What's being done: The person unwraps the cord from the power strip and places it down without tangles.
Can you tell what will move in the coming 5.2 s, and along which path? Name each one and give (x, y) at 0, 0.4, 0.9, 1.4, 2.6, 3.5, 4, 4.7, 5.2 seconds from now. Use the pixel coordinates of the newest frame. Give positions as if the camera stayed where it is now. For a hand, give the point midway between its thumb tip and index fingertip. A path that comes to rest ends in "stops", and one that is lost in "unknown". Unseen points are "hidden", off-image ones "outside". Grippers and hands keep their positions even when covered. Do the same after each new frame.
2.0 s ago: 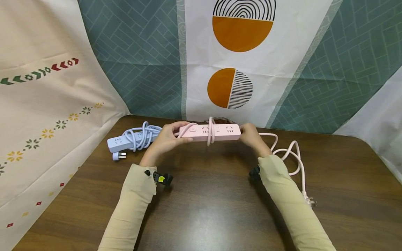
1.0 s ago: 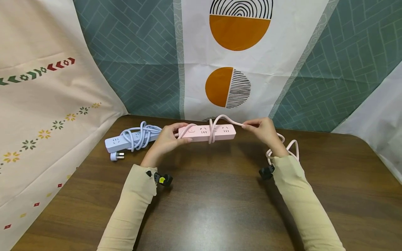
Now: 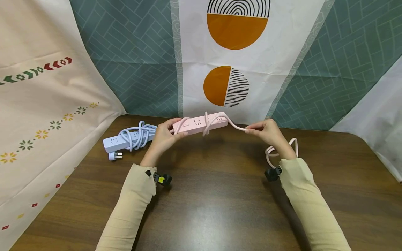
pink power strip with cord: (201, 123) (200, 120) (203, 119) (207, 126) (211, 140) (207, 133) (206, 133) (204, 129) (202, 125)
left hand: (182, 127) (181, 124) (181, 123) (185, 128) (192, 138) (188, 134) (188, 133) (185, 130) (182, 127)
right hand: (245, 130) (244, 137) (239, 140) (238, 133) (254, 120) (264, 116) (288, 117) (316, 123) (329, 130)

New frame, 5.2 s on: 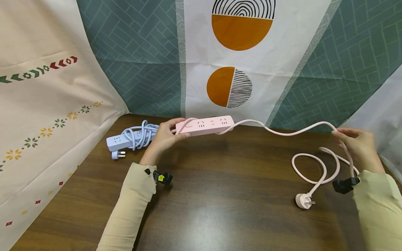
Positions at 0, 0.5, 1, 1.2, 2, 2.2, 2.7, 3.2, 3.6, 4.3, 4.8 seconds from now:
pink power strip with cord: (205, 125) (203, 124) (203, 121) (206, 126) (208, 130) (209, 130) (210, 131) (211, 132) (212, 133) (213, 134) (215, 140)
left hand: (185, 127) (183, 126) (183, 125) (184, 127) (189, 131) (189, 131) (190, 132) (191, 132) (192, 133) (192, 133) (194, 137)
right hand: (332, 132) (335, 139) (328, 145) (333, 142) (312, 138) (298, 127) (258, 124) (247, 126) (241, 128) (240, 133) (243, 123)

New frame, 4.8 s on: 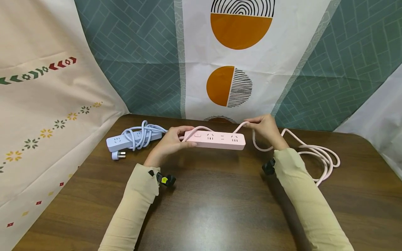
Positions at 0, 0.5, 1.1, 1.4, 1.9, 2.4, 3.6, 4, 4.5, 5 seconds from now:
pink power strip with cord: (215, 139) (211, 135) (204, 123) (202, 119) (208, 125) (215, 131) (212, 136) (213, 137) stops
left hand: (193, 137) (192, 135) (186, 127) (184, 124) (190, 128) (196, 132) (179, 121) (177, 121) (170, 120) (138, 121)
right hand: (243, 122) (250, 116) (250, 125) (250, 133) (249, 126) (232, 128) (227, 133) (228, 136) stops

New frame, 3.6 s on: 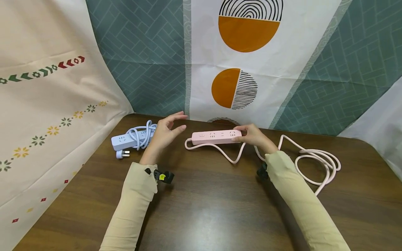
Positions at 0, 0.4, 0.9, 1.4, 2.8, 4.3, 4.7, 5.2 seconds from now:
light blue power strip with cord: (137, 138) (137, 138) (137, 138) (137, 138) (143, 138) (175, 127) stops
left hand: (184, 122) (183, 121) (175, 121) (143, 121) (127, 142) (157, 129) stops
right hand: (231, 135) (232, 138) (232, 141) (232, 139) (201, 138) (194, 127) (192, 128) (172, 137)

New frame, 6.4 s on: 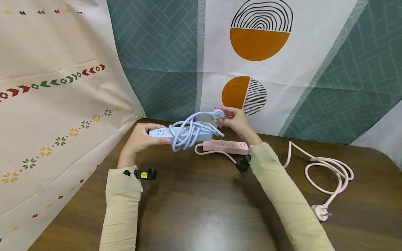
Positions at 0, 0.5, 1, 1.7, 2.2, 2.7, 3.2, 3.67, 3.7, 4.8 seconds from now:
light blue power strip with cord: (182, 134) (177, 128) (176, 126) (174, 129) (172, 129) (170, 127) (168, 124) (167, 119) stops
left hand: (165, 135) (162, 131) (160, 130) (158, 132) (156, 132) (156, 130) (153, 128) (151, 125) stops
right hand: (214, 115) (225, 119) (242, 127) (265, 119) (286, 115) (306, 127) (316, 137) (319, 146) (319, 148) (327, 146)

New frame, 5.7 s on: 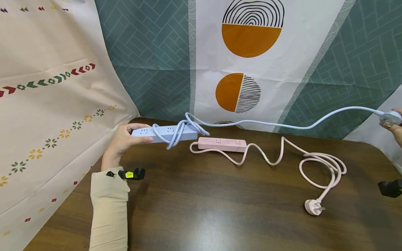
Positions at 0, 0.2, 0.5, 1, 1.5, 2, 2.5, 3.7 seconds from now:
light blue power strip with cord: (165, 133) (161, 131) (158, 128) (159, 126) (162, 127) (165, 127) (166, 128) (170, 130)

